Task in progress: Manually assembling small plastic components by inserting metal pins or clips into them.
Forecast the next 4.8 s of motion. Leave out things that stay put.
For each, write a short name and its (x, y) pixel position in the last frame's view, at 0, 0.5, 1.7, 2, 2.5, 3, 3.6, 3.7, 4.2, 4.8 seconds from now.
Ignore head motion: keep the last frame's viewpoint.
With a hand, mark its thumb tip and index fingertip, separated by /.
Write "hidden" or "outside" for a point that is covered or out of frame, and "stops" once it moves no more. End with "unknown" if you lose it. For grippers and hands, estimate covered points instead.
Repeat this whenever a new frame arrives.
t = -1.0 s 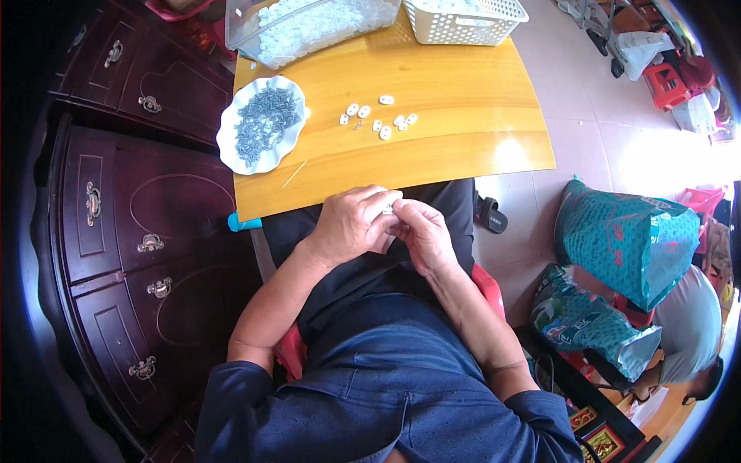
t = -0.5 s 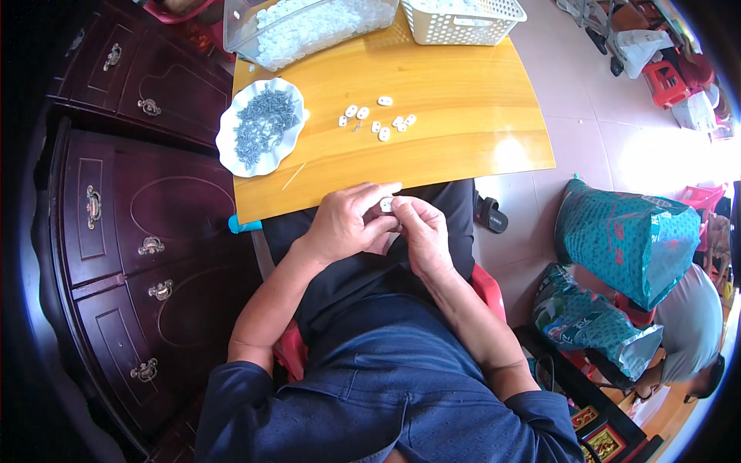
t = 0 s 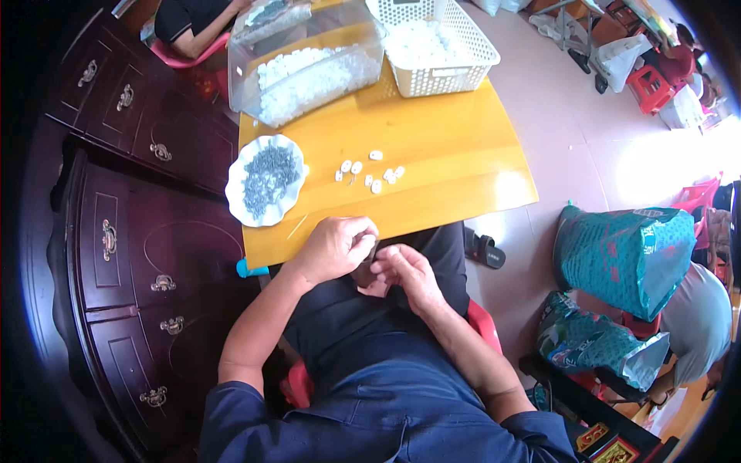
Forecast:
small white plastic insert: (399, 171) (399, 171) (399, 171) (399, 171) (399, 171) (399, 171) (399, 171) (399, 171) (399, 171) (393, 202)
left hand: (369, 239)/(371, 238) (358, 145)/(361, 125) (341, 187)/(335, 187) (360, 215)/(353, 212) (359, 232)/(353, 227) (358, 230)/(353, 232) (350, 227)/(346, 229) stops
right hand: (390, 250)/(380, 259) (385, 260)/(380, 263) (377, 248)/(370, 249) (381, 217)/(369, 228) (373, 221)/(368, 236) (372, 226)/(372, 234) (380, 165)/(382, 163) (383, 164)/(384, 161) (408, 159)/(410, 152) (410, 175)/(416, 173)

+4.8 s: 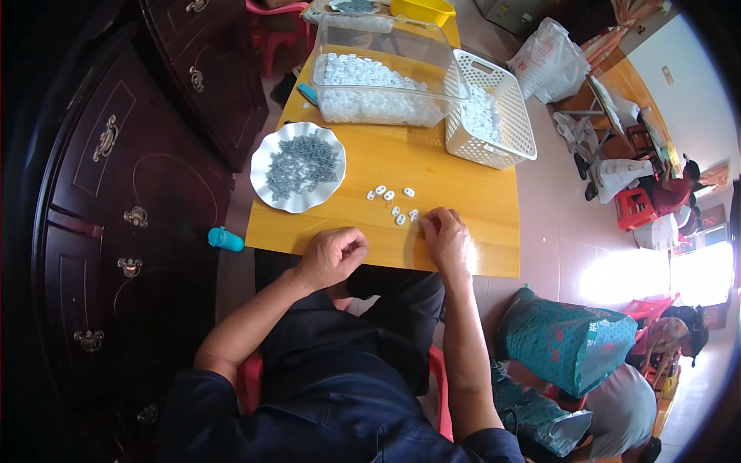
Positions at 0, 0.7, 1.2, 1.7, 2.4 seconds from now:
small white plastic insert: (411, 239) (392, 276) (391, 284) stops
small metal spring: hidden (379, 268) (384, 281) stops
left hand: (364, 251)/(360, 251) (374, 267)/(372, 265) (379, 278)/(378, 276) stops
right hand: (427, 221)/(431, 221) (398, 275)/(395, 270) (392, 284)/(391, 278) (391, 285)/(389, 277) (392, 285)/(395, 279)

